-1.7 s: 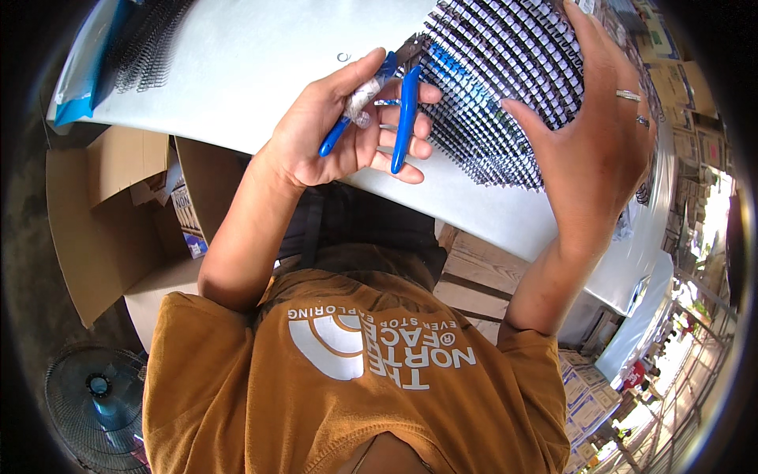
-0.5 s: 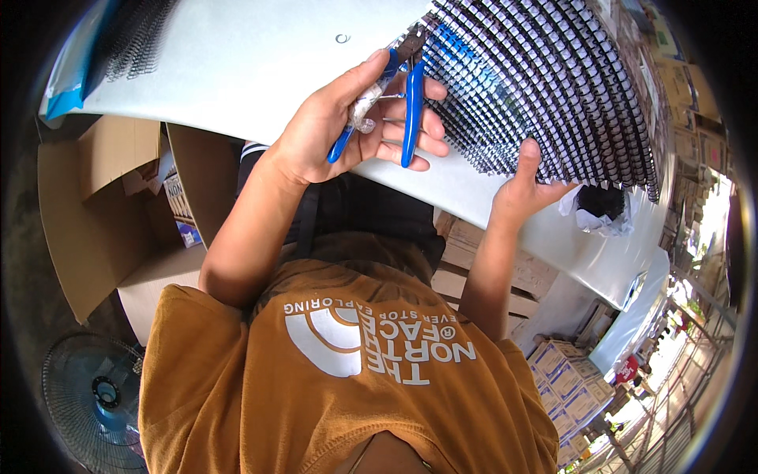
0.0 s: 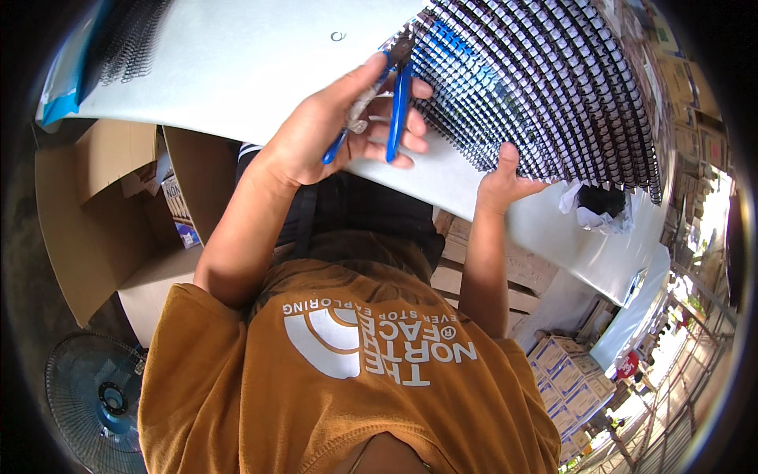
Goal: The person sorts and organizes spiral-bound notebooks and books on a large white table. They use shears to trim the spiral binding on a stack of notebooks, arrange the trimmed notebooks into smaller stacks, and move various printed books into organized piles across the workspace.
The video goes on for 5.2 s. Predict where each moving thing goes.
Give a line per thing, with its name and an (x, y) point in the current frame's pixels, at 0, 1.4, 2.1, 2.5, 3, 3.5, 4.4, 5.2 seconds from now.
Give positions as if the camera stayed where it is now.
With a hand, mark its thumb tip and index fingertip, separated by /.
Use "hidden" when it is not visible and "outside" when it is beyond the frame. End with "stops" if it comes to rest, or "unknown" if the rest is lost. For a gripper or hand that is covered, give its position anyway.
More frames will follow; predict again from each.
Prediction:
blue-handled wire cutters: (384, 90) (375, 93) (373, 102) (372, 84) (357, 106) (347, 109) (354, 87) (323, 108)
left hand: (381, 57)/(420, 92) (372, 70)/(377, 96) (367, 76)/(385, 109) (371, 80)/(365, 106) (355, 80)/(367, 113) (329, 73)/(386, 111) (343, 84)/(342, 107) (336, 106)/(309, 87)
right hand: (506, 140)/(565, 143) (470, 132)/(568, 143) (469, 136)/(566, 148) (463, 139)/(563, 145) (462, 139)/(563, 153) (453, 140)/(578, 177) (446, 143)/(575, 186) (475, 152)/(577, 182)

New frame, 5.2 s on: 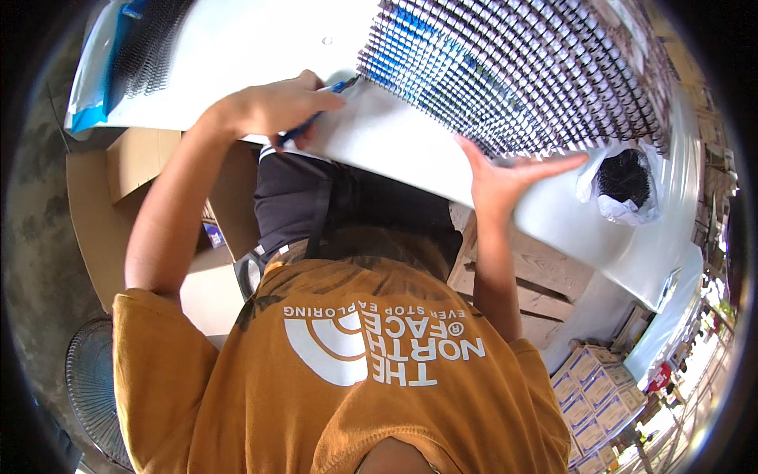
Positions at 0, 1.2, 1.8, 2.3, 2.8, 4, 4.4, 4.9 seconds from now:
blue-handled wire cutters: (317, 107) (242, 51) stops
stack of spiral-bound notebooks: (515, 69) (515, 69) (494, 14) (450, 28) (463, 50) (490, 33) (473, 34) (525, 99)
left hand: (329, 103)/(308, 89) (404, 126)/(403, 80) (360, 97)/(357, 69) (315, 22)/(350, 15) (333, 48)/(352, 40) outside (348, 4)/(386, 5) (389, 20)/(419, 20)
right hand: (474, 136)/(588, 159) (681, 187)/(664, 162) (575, 25)/(532, 21) (524, 135)/(467, 114) (478, 146)/(467, 122) (509, 120)/(509, 110) (526, 106)/(542, 89) (561, 148)/(568, 133)

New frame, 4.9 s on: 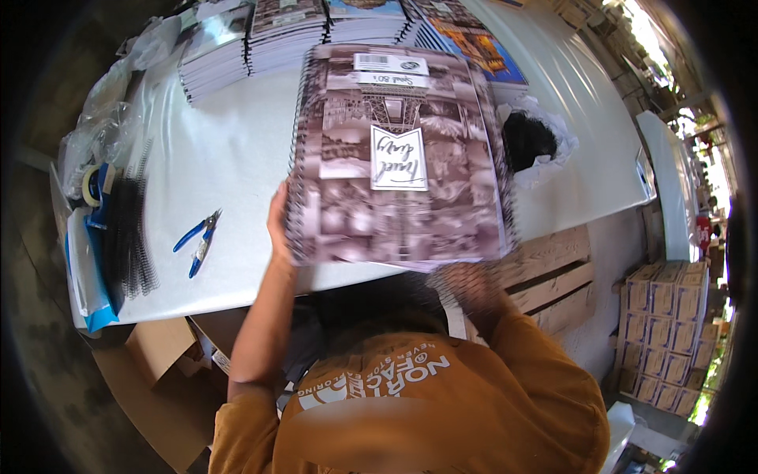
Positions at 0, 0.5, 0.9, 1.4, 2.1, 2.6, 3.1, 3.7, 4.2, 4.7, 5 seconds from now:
blue-handled wire cutters: (201, 238) (201, 238) (201, 238) (201, 238) (201, 238) (201, 238) (211, 236) (293, 222) (285, 216) (285, 208) (278, 216)
stack of spiral-bound notebooks: (398, 166) (349, 152) (378, 124) (361, 117) (346, 136) stops
bunch of black spiral coil offcuts: hidden hidden hidden hidden hidden hidden hidden (221, 165) (219, 156) (242, 145) (228, 160)
left hand: (278, 179)/(299, 159) (245, 204)/(261, 185) (286, 218)/(330, 184) (216, 177)/(266, 167) (203, 213)/(207, 185) (193, 187)/(171, 174) (212, 252)/(195, 239) (262, 218)/(306, 199) (250, 207)/(303, 206) (240, 201)/(294, 201) (242, 209)/(298, 211)
right hand: (453, 174)/(457, 155) (458, 139)/(450, 125) (455, 127)/(440, 116) (441, 185)/(429, 165) (448, 181)/(477, 139) (442, 115)/(515, 68) (241, 183)/(236, 145) (240, 176)/(243, 167) (238, 173)/(233, 161) (220, 161)/(227, 153) (212, 160)/(217, 146)

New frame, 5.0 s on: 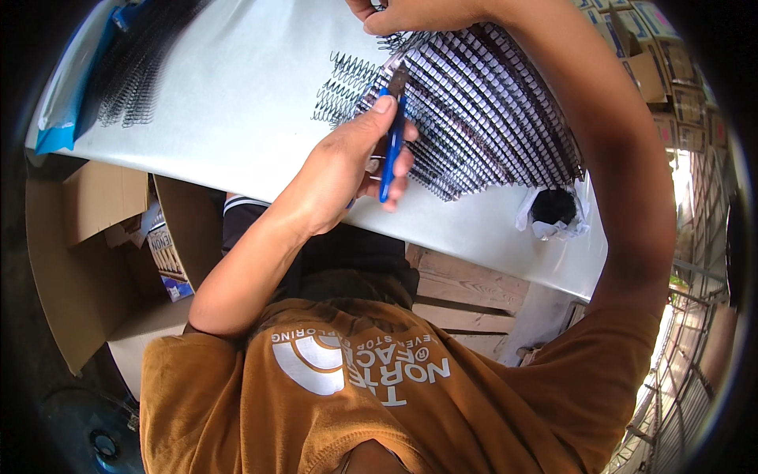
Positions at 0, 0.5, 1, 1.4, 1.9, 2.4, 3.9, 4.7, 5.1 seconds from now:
blue-handled wire cutters: (391, 128) (406, 122) (422, 107) (425, 107) (425, 102) (423, 99) (361, 128) (330, 149) (445, 106)
bunch of black spiral coil offcuts: (393, 39) (388, 32) (390, 26) (389, 25) (376, 15) (369, 7) (687, 197) hidden hidden
left hand: (384, 95)/(419, 139) (391, 81)/(430, 125) (404, 63)/(449, 116) (407, 67)/(443, 118) (407, 57)/(457, 102) (397, 56)/(446, 113) (320, 84)/(391, 122) (303, 119)/(353, 139) (411, 54)/(481, 109)
right hand: (388, 25)/(387, 17) (368, 12)/(378, 3) (367, 3)/outside outside outside outside (694, 176)/(673, 177) (626, 178)/(631, 173) (499, 67)/(502, 39)

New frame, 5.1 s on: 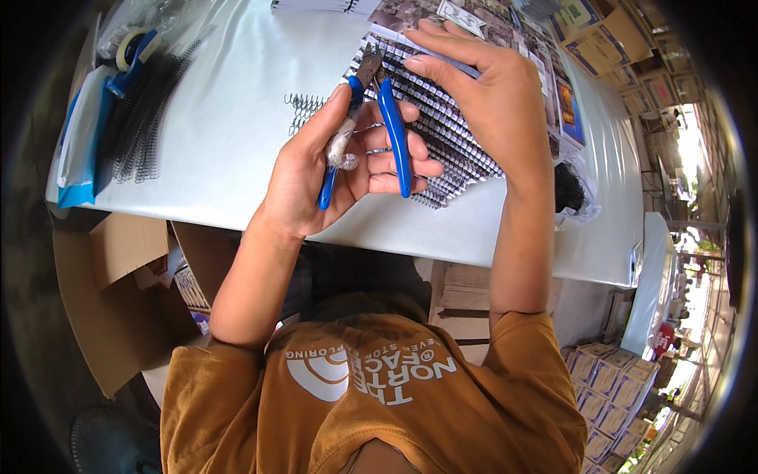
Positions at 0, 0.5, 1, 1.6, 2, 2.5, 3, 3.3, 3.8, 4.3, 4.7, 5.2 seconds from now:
blue-handled wire cutters: (368, 118) (346, 120) (340, 126) (339, 108) (339, 115) (336, 140) (329, 128) (328, 153) (336, 131) (324, 160) (325, 168) (333, 158)
left hand: (328, 83)/(413, 110) (316, 84)/(396, 112) (328, 92)/(378, 122) (348, 113)/(343, 129) (343, 120)/(338, 137) (325, 121)/(345, 146) (336, 133)/(336, 144) (300, 123)/(366, 144) (344, 136)/(337, 145) (299, 130)/(364, 149) (304, 141)/(353, 158) (308, 125)/(363, 139)
right hand: (417, 64)/(416, 36) (416, 73)/(415, 36) (422, 85)/(423, 34) (417, 99)/(418, 29) (418, 106)/(417, 28) (417, 112)/(417, 24) (413, 116)/(408, 23) (414, 113)/(397, 24) (413, 114)/(390, 23) (409, 114)/(384, 23) (370, 96)/(349, 25) (326, 105)/(336, 88)

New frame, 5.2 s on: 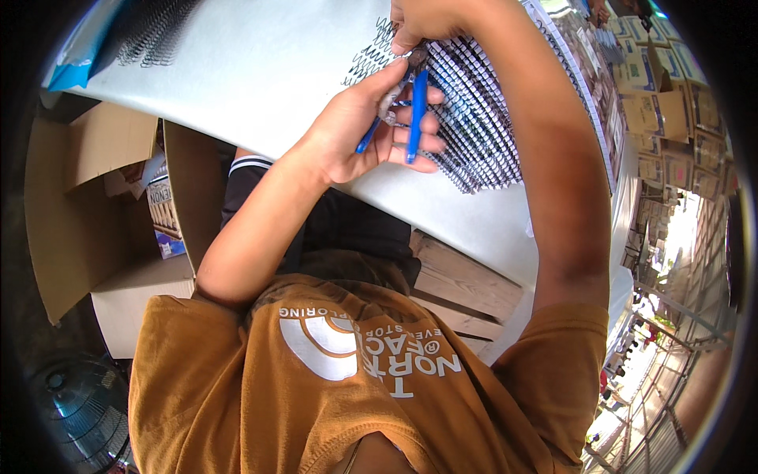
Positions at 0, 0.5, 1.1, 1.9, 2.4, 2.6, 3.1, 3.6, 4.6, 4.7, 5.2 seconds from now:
blue-handled wire cutters: (403, 103) (402, 106) (402, 110) (388, 130) (389, 124) (388, 125) (384, 133) (381, 137) (378, 140) (375, 141) (370, 147)
bunch of black spiral coil offcuts: hidden (387, 30) (380, 36) (365, 54) (364, 52) (364, 50) (361, 50) (355, 62) (349, 72) stops
left hand: (391, 57)/(444, 98) (394, 79)/(444, 116) (392, 80)/(426, 120) (375, 91)/(417, 126) (380, 92)/(409, 129) (380, 97)/(411, 131) (379, 103)/(409, 138) (372, 102)/(408, 135) (367, 106)/(405, 137) (360, 108)/(401, 137) (363, 114)/(398, 145)
right hand: (407, 47)/(421, 35) (406, 47)/(411, 36) (401, 52)/(402, 40) (388, 61)/(390, 51) (382, 58)/(374, 58) (381, 59)/(370, 60) (379, 56)/(368, 57) (376, 65)/(369, 62) (373, 80)/(369, 72) (371, 79)/(368, 72) (366, 72)/(365, 70)

